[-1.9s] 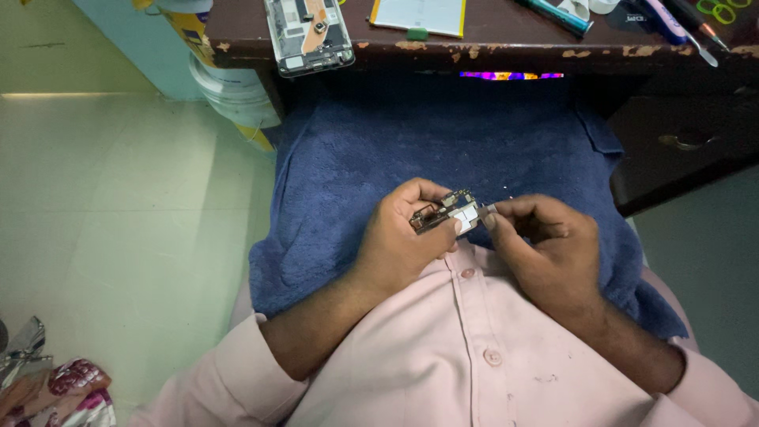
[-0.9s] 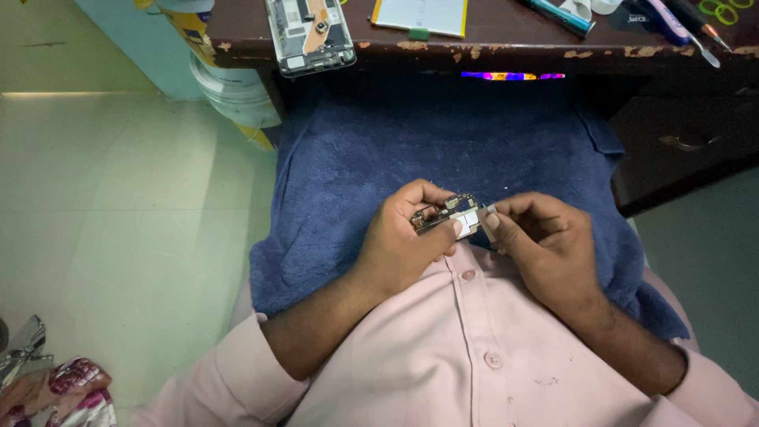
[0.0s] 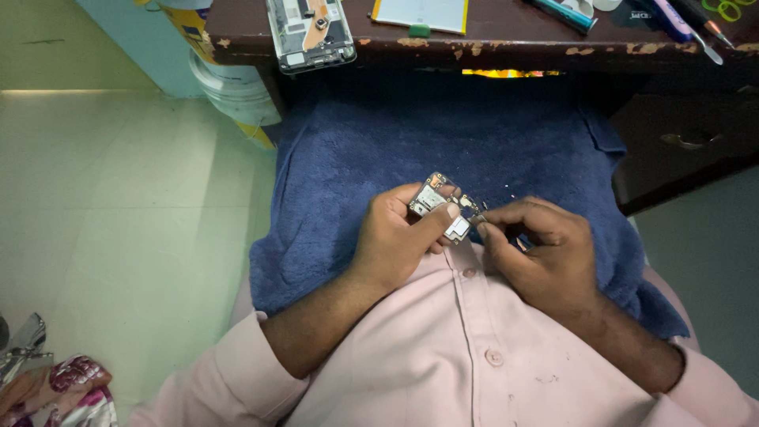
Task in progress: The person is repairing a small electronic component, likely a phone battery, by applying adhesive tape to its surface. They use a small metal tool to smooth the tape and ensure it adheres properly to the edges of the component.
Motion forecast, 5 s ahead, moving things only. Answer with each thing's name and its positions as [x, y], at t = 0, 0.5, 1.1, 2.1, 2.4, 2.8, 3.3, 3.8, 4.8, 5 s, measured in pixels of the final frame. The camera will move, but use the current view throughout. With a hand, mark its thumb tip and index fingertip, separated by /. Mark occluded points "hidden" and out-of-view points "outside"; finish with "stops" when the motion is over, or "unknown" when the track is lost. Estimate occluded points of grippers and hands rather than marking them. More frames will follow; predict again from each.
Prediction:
small phone circuit board with metal shields: [444, 208] [429, 201] [423, 200] [460, 199] [443, 203] [447, 195] [455, 211] [462, 215] stops
left hand: [452, 209]/[458, 198] [437, 207]/[418, 187] [436, 208]/[411, 162] [446, 201]/[447, 195] [437, 211]/[419, 162] [442, 202]/[425, 188] [454, 210]/[462, 185] [460, 220]/[469, 191] [464, 221]/[472, 194] [464, 222]/[474, 196]
right hand: [485, 228]/[485, 224] [491, 222]/[494, 219] [487, 229]/[489, 228] [486, 226]/[485, 224] [488, 223]/[486, 222] [493, 222]/[494, 221] [489, 213]/[484, 208] [487, 212]/[483, 209] [489, 214]/[485, 213] [489, 215]/[485, 215]

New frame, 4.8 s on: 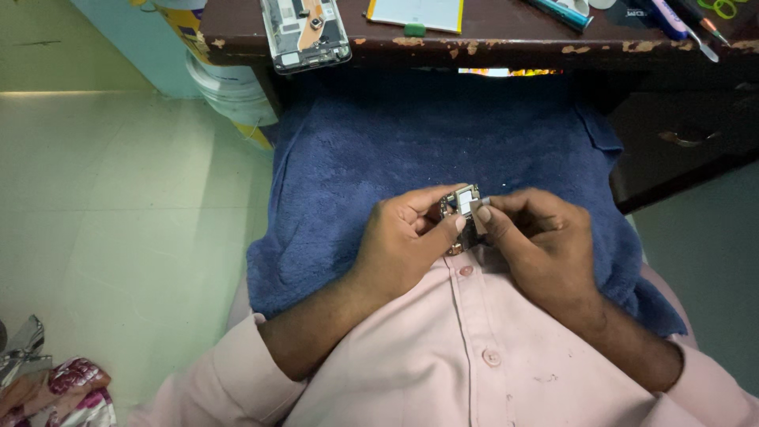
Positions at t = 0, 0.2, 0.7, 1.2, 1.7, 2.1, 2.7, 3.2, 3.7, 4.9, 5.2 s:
small phone circuit board with metal shields: [461, 217] [462, 218] [464, 221] [462, 227] [463, 231] [462, 234] [462, 237] [470, 227] [464, 227] [446, 216] [456, 226]
small metal razor blade: [479, 215] [480, 214] [481, 207] [478, 211] [477, 212] [476, 214] [475, 216] [488, 234] hidden [496, 222] [495, 209]
left hand: [460, 221]/[468, 193] [461, 222]/[470, 195] [461, 223]/[474, 201] [459, 228]/[473, 206] [464, 229]/[478, 210] [464, 230]/[477, 210] [464, 232]/[479, 216] [466, 240]/[480, 211] [464, 241]/[480, 210] [444, 210]/[455, 185] [447, 222]/[469, 207]
right hand: [486, 213]/[481, 212] [486, 214]/[482, 214] [488, 215]/[486, 207] [488, 218]/[489, 211] [488, 217]/[483, 214] [484, 220]/[483, 216] [484, 222]/[482, 216] [480, 241]/[488, 223] [479, 244]/[484, 225] [493, 223]/[496, 221] [492, 215]/[495, 214]

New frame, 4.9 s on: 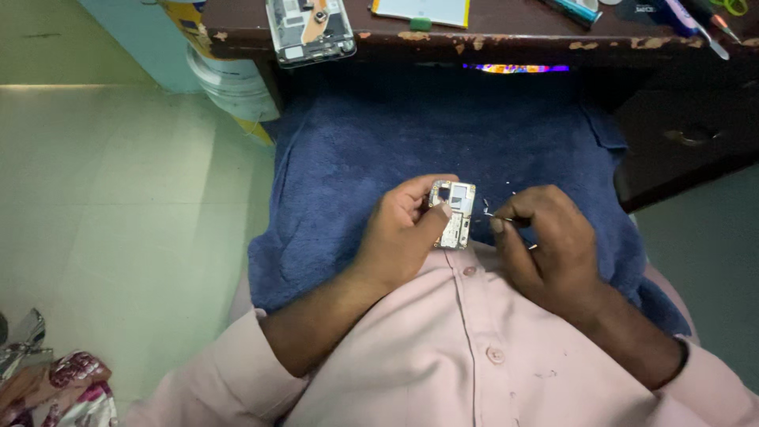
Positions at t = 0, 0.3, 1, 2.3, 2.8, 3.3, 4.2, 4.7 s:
small phone circuit board with metal shields: [452, 213] [462, 224] [459, 221] [460, 232] [461, 233] [459, 235] [454, 203] [452, 205]
small metal razor blade: [503, 219] [502, 207] [484, 218] [485, 218] [487, 219] [497, 209] [514, 191] [508, 193]
left hand: [450, 207]/[461, 182] [454, 220]/[476, 205] [471, 221]/[469, 224] [469, 222]/[473, 226] [472, 226]/[476, 228] [475, 235]/[472, 238] [453, 223]/[458, 184] [455, 223]/[448, 164]
right hand: [500, 221]/[503, 219] [498, 213]/[502, 212] [486, 226]/[493, 218] [489, 223]/[488, 213] [491, 225]/[495, 222] [484, 232]/[490, 230] [512, 197]/[517, 198] [508, 202]/[520, 185]

